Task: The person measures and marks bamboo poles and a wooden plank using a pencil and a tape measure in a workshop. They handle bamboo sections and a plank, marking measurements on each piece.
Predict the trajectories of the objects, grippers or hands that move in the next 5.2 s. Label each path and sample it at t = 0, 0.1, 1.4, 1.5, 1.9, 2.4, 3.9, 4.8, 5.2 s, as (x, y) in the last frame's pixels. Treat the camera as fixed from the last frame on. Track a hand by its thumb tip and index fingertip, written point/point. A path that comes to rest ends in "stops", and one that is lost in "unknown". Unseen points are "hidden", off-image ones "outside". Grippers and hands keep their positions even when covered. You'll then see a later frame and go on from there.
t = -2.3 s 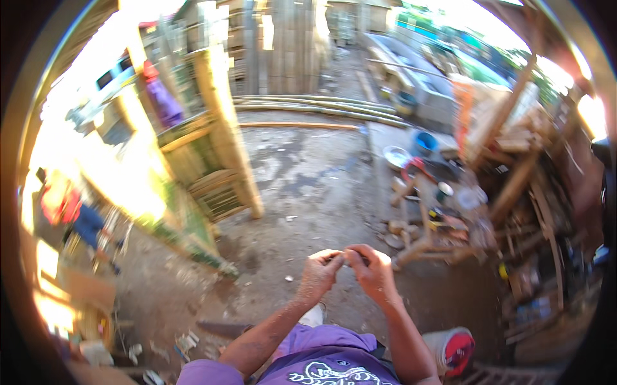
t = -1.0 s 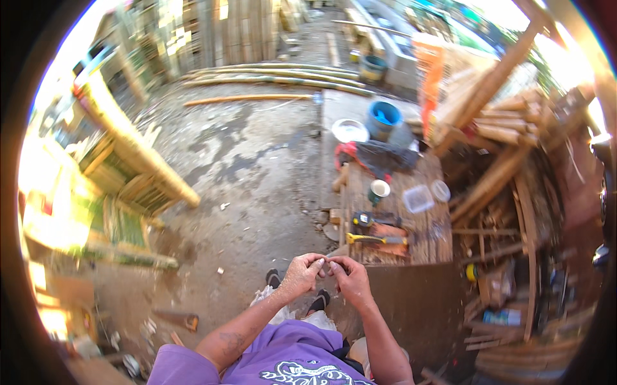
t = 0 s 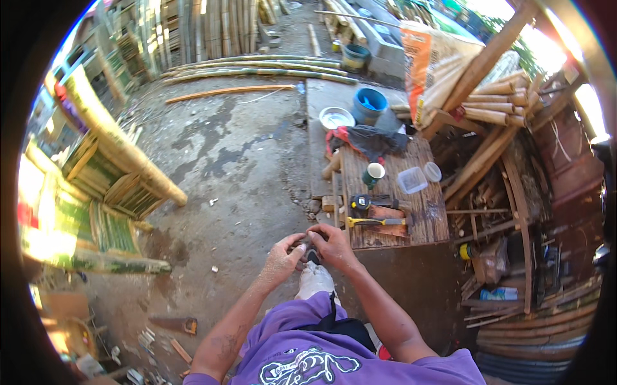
yellow-handled hammer: (378, 221) (378, 221) (399, 246) (396, 245) (388, 233) (387, 227) stops
left hand: (303, 246)/(304, 236) (325, 235)/(325, 228) (362, 237)/(369, 225) (364, 244)/(373, 232) (357, 218)/(360, 200) (365, 212)/(360, 193) (360, 268)/(358, 269) (223, 371)/(224, 368) (194, 383)/(195, 381)
right hand: (312, 234)/(309, 232) (338, 223)/(335, 223) (402, 241)/(402, 248) (399, 241)/(399, 248) (385, 232)/(388, 240) (372, 229)/(377, 229) (382, 338)/(381, 336) (220, 372)/(219, 368) (186, 377)/(187, 375)

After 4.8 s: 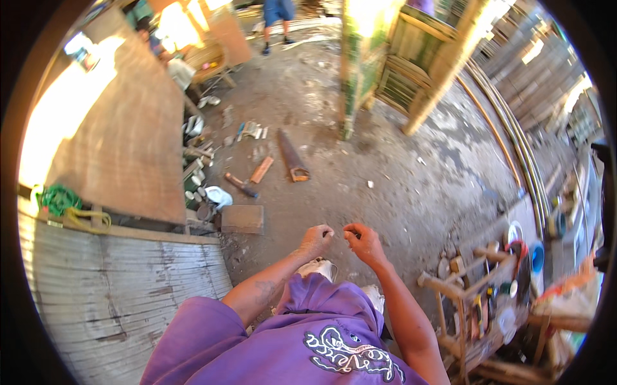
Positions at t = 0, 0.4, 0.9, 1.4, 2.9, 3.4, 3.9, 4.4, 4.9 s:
yellow pencil: hidden (253, 169) (253, 169) (260, 176) (457, 138) (515, 131) (537, 131) (541, 119) (528, 141)
left hand: (331, 233)/(331, 232) (277, 199)/(278, 199) (250, 172)/(251, 174) (260, 178)/(258, 178) (453, 142)/(455, 137) (516, 121)/(514, 126) (534, 123)/(532, 126) (532, 107)/(532, 111) (518, 125)/(517, 126)
right hand: (345, 233)/(345, 229) (293, 190)/(293, 190) (267, 162)/(267, 164) (262, 166)/(263, 168) (463, 136)/(461, 150) (513, 138)/(509, 139) (540, 137)/(539, 136) (542, 121)/(540, 124) (527, 139)/(526, 143)

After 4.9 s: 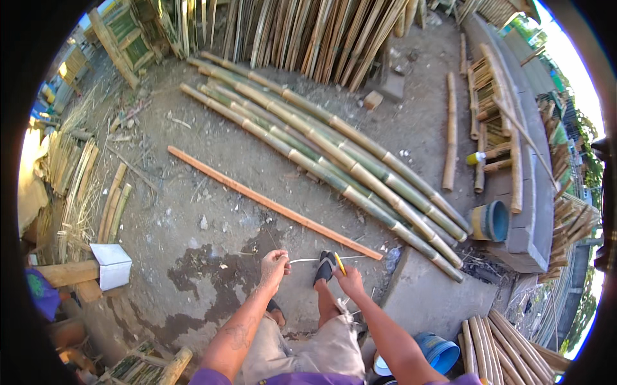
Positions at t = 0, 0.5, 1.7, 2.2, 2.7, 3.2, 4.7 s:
yellow pencil: (340, 264) (315, 227) (362, 246) outside hidden hidden hidden
long wooden plank: (273, 205) (279, 210) (176, 320) outside hidden hidden hidden
left hand: (287, 254)/(288, 252) (301, 227)/(300, 229) (240, 281)/(243, 280) unknown
right hand: (333, 267)/(337, 272) (321, 237)/(322, 230) (359, 253)/(355, 236) outside unknown

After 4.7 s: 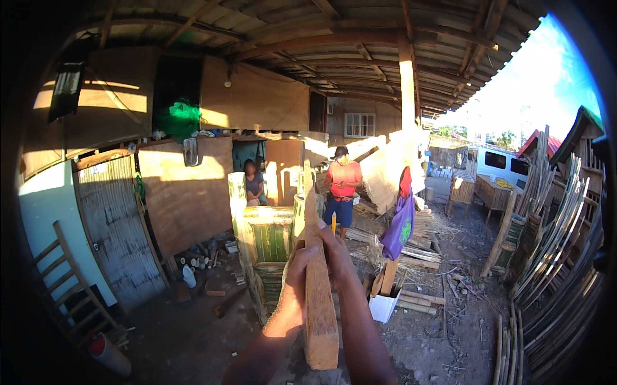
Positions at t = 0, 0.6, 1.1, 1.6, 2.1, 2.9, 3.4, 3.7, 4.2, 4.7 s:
yellow pencil: (334, 223) (338, 228) (345, 239) (344, 243) (342, 243) (338, 241) (339, 243) (340, 240) (337, 238) (333, 236)
long wooden plank: (314, 241) (318, 248) (317, 253) (318, 253) (317, 255) (314, 256) (315, 256) (315, 253) stops
left hand: (310, 248)/(322, 241) (315, 251)/(326, 241) (312, 247)/(326, 240) (310, 247)/(323, 243) (308, 247)/(320, 244) (304, 248)/(318, 242) (303, 245)/(319, 241) (298, 240)/(317, 242) (293, 244)/(311, 239) (298, 248)/(321, 233)
right hand: (325, 223)/(311, 231) (322, 227)/(316, 231) (331, 236)/(318, 242) (329, 240)/(317, 238) (328, 238)/(317, 236) (325, 237)/(316, 235) (326, 240)/(317, 236) (331, 241)/(323, 240) (330, 240)/(321, 240) (325, 241)/(318, 240)

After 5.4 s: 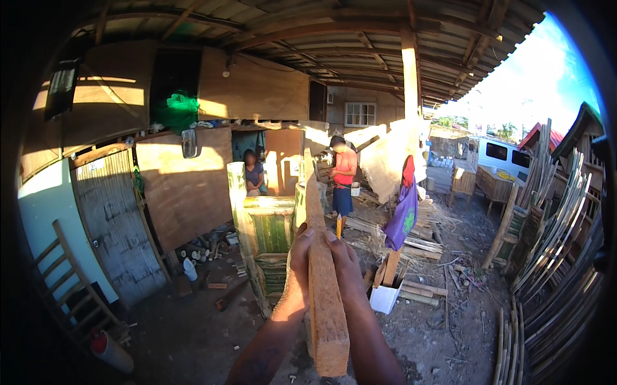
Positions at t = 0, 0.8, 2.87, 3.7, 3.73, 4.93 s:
yellow pencil: (338, 227) (336, 228) (328, 182) (327, 175) stops
long wooden plank: (319, 243) (317, 245) (303, 223) (304, 215) (304, 214) (303, 209)
left hand: (306, 234)/(322, 229) (301, 232)/(320, 229) (296, 202)/(305, 202) (297, 204)/(305, 203) (297, 204)/(306, 204) (301, 202)/(306, 197)
right hand: (332, 230)/(323, 230) (328, 232)/(317, 230) (317, 184)/(318, 190) (319, 175)/(318, 179) (319, 175)/(318, 179) (320, 168)/(319, 174)

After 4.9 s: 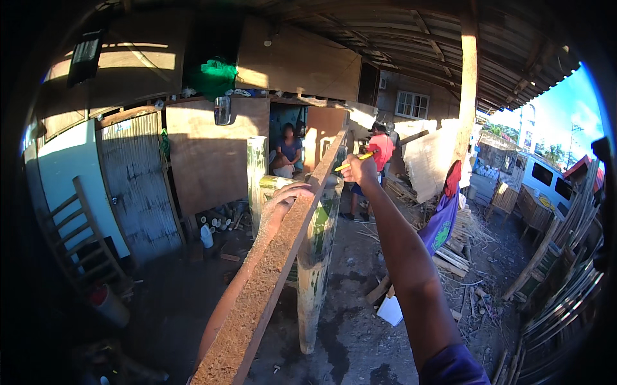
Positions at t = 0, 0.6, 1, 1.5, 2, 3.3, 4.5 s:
yellow pencil: (354, 162) (358, 153) (353, 146) (353, 142) (351, 141) (286, 163) hidden
long wooden plank: (302, 212) (319, 182) (332, 149) (331, 145) (332, 144) (264, 193) (210, 165)
left hand: (299, 203)/(308, 196) (306, 213)/(306, 200) (284, 209)/(305, 210) (285, 206)/(306, 208) (287, 206)/(308, 207) (244, 223)/(223, 206) (192, 159)/(199, 160)
right hand: (345, 157)/(343, 164) (351, 149)/(350, 149) (345, 144)/(345, 146) (345, 142)/(346, 145) (343, 141)/(343, 146) (287, 167)/(294, 172) (243, 145)/(259, 154)

